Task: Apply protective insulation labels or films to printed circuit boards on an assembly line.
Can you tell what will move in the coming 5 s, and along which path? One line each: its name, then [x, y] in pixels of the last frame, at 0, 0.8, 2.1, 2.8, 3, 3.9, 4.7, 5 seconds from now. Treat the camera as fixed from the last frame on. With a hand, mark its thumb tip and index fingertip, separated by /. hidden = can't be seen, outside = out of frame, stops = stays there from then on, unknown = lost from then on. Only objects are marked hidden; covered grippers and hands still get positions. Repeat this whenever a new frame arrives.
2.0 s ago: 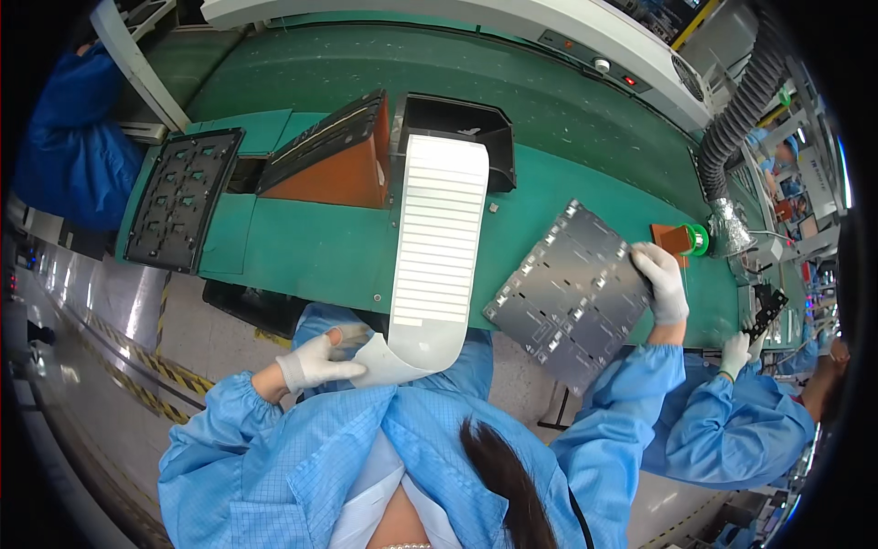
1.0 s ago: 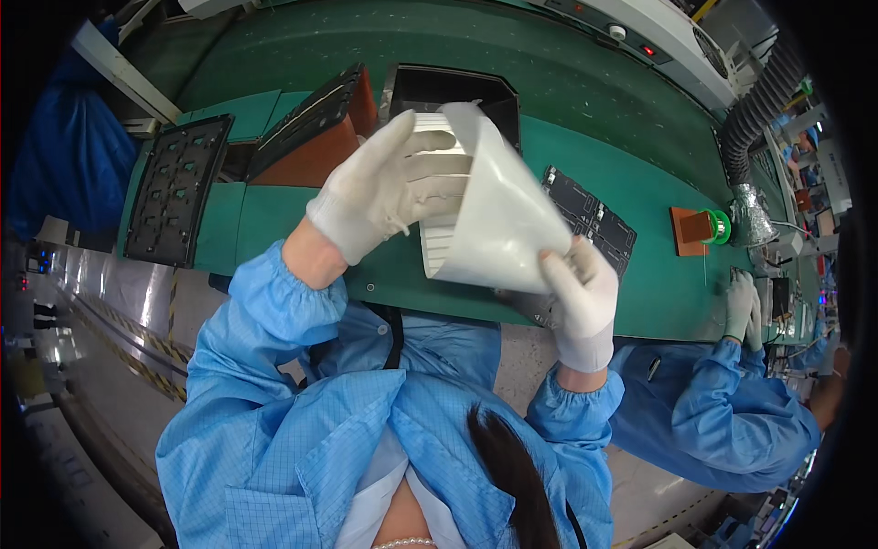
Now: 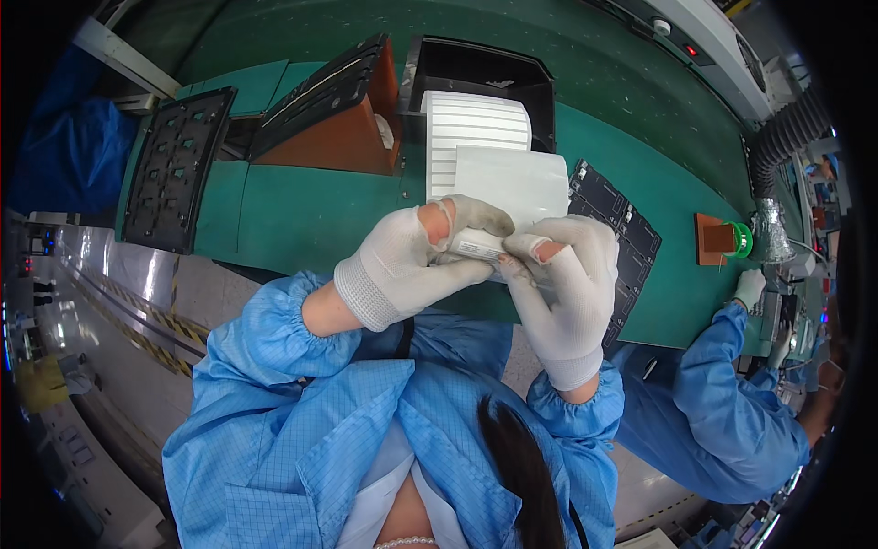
white label backing strip: [494, 185] [485, 203] [480, 204] [484, 181] [484, 181] [487, 183] [477, 206] [477, 205]
small white label: hidden [613, 214] [589, 198] stops
left hand: [486, 273]/[501, 230] [452, 281]/[461, 231] [454, 277]/[459, 230] [494, 272]/[507, 232] [496, 273]/[509, 234] [492, 271]/[506, 219] [449, 280]/[451, 229] [450, 279]/[450, 228]
right hand: [512, 266]/[518, 250] [627, 221]/[629, 219] [599, 204]/[609, 196] [506, 272]/[520, 249] [507, 271]/[519, 248] [502, 275]/[519, 253] [592, 239]/[593, 236] [590, 237]/[593, 234]

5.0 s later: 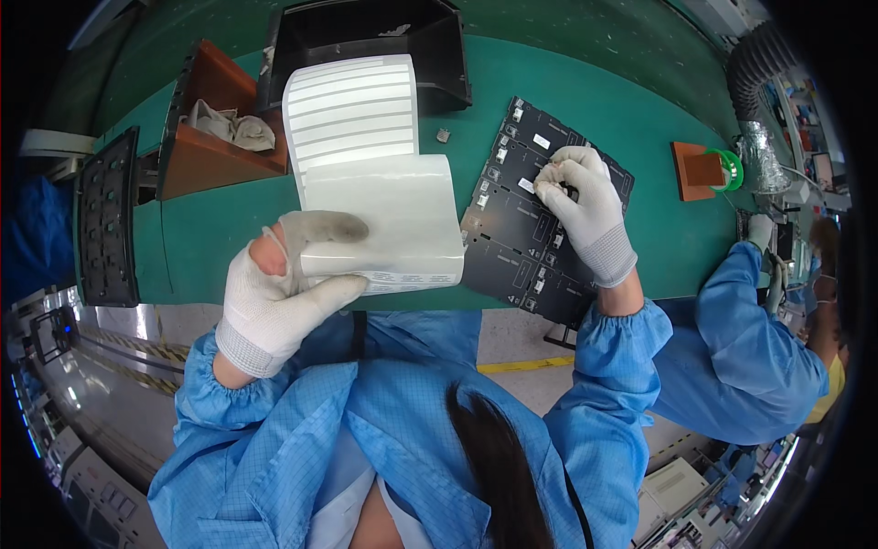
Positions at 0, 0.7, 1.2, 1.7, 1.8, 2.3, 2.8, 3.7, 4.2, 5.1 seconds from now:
white label backing strip: [373, 189] [370, 189] [357, 181] [357, 178] [358, 177] [358, 182] [359, 183] [356, 183] stops
left hand: [356, 288]/[346, 226] [356, 287]/[352, 226] [357, 275]/[357, 224] [358, 263]/[354, 220] [357, 262]/[352, 219] [359, 269]/[366, 235] [371, 275]/[373, 234] [366, 271]/[373, 236] [351, 279]/[347, 242] [355, 277]/[349, 240]
right hand: [543, 188]/[547, 184] [541, 185]/[549, 183] [516, 248]/[555, 162] [514, 255]/[501, 239] [502, 256]/[490, 240] [462, 262]/[459, 222] [455, 267]/[455, 235] [457, 263]/[456, 253] [542, 239]/[543, 235] [524, 232]/[533, 224]

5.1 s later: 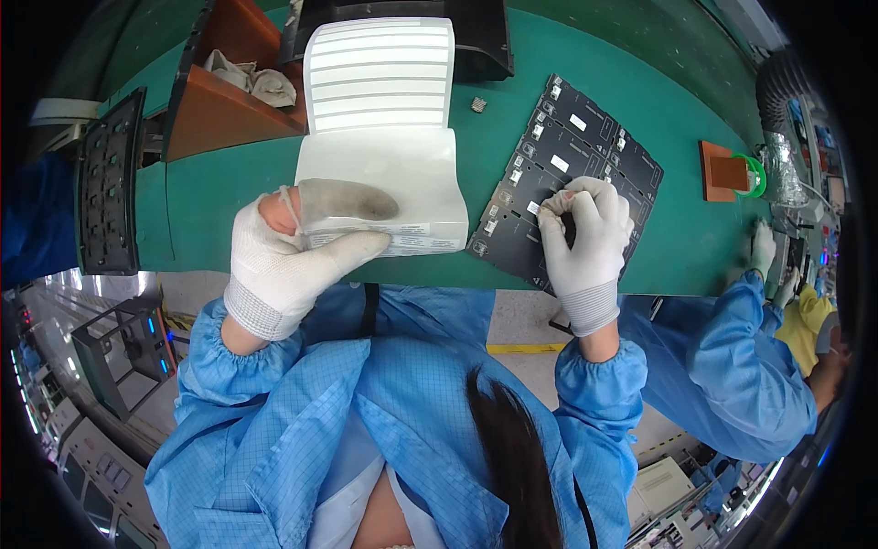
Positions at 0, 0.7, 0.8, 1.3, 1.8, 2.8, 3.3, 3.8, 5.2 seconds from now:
white label backing strip: [381, 151] [380, 153] [380, 154] [363, 139] [366, 210] stops
black carrier tray with cutouts: [110, 184] [110, 184] [110, 184] [110, 184] [110, 184] [106, 342] [165, 423] [163, 428] [131, 490]
left hand: [379, 248]/[374, 207] [397, 263]/[398, 224] [400, 264]/[404, 227] [385, 250]/[398, 198] [99, 282]/[109, 278] [133, 407]/[135, 399] [179, 418]/[180, 429] [171, 352]/[172, 349] [436, 378]/[450, 290]
right hand: [552, 214]/[563, 207] [468, 255]/[463, 229] [464, 258]/[461, 230] [511, 234]/[519, 194] [583, 176]/[542, 167] [670, 171]/[569, 72] [693, 234]/[537, 112] [596, 381]/[503, 176] [486, 405]/[429, 269]

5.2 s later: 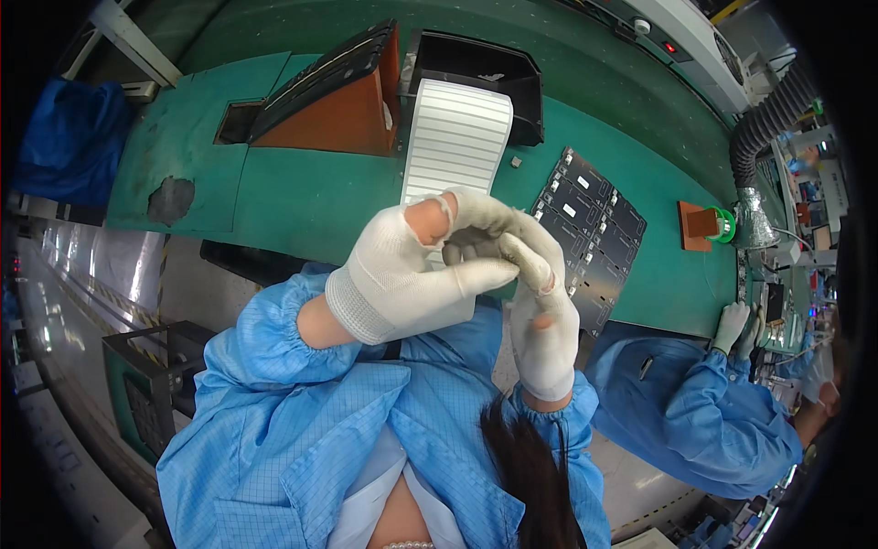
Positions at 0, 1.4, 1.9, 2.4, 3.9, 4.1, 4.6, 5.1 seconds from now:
white label backing strip: [447, 178] [472, 208] [478, 188] [472, 180] [450, 195] stops
left hand: [514, 286]/[524, 231] [447, 281]/[448, 181] [470, 289]/[495, 208] [470, 260]/[478, 222] [429, 255]/[428, 213] stops
right hand: [541, 321]/[497, 239] [530, 235]/[517, 229] [545, 207]/[526, 200] [520, 268]/[528, 243] [546, 290]/[552, 289] [546, 290]/[552, 288] [545, 288]/[551, 287] [547, 285]/[570, 256]

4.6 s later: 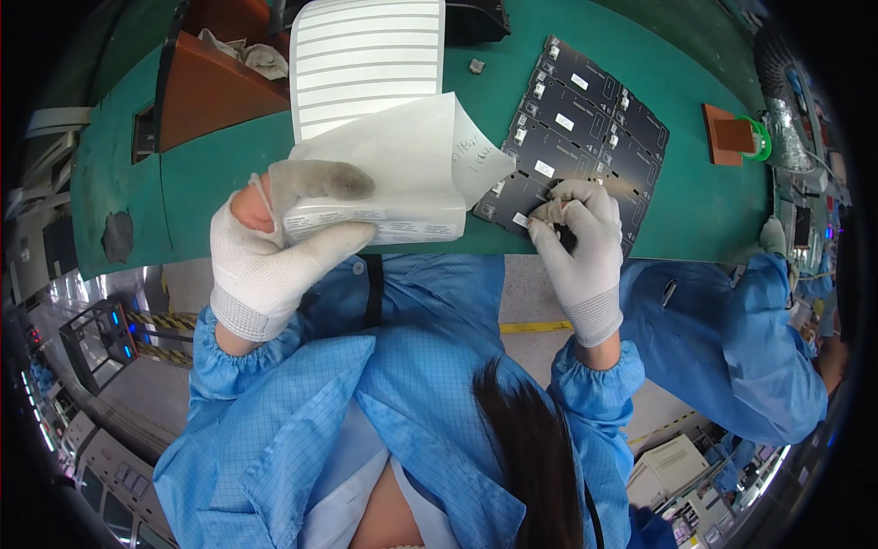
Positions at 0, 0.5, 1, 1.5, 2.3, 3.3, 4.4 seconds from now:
white label backing strip: [380, 137] [376, 133] [392, 139] [398, 136] [393, 147] [388, 139] [383, 136]
small white label: hidden hidden hidden hidden [617, 269] [593, 257] [595, 258]
left hand: [362, 237]/[351, 180] [364, 230]/[349, 174] [404, 257]/[410, 204] [407, 249]/[411, 193] [341, 264]/[328, 190] [338, 244]/[323, 180] [399, 249]/[405, 181]
right hand: [544, 226]/[552, 225] [548, 221]/[574, 184] [462, 247]/[459, 218] [490, 243]/[504, 224] [625, 274]/[627, 274] [602, 263]/[606, 258] [426, 235]/[419, 212]

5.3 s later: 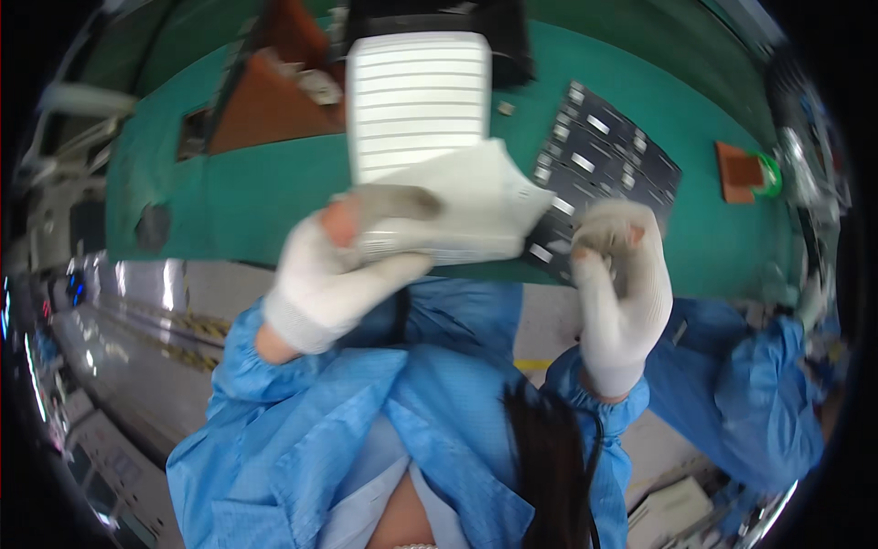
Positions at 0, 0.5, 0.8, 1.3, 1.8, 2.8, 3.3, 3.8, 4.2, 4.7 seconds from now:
left hand: [418, 269]/[423, 205] [388, 260]/[383, 200] [393, 260]/[386, 199] [394, 257]/[385, 196] [388, 247]/[376, 178] [438, 257]/[450, 192] [390, 268]/[382, 197] [389, 261]/[378, 193] [389, 261]/[378, 193] [386, 257]/[391, 207]
right hand: [581, 256]/[584, 250] [637, 252]/[646, 255] [633, 255]/[644, 260] [633, 251]/[642, 255] [632, 251]/[649, 237] [448, 249]/[447, 239] [656, 223]/[659, 224] [648, 214]/[653, 216] [648, 212]/[654, 216] [649, 214]/[676, 177]

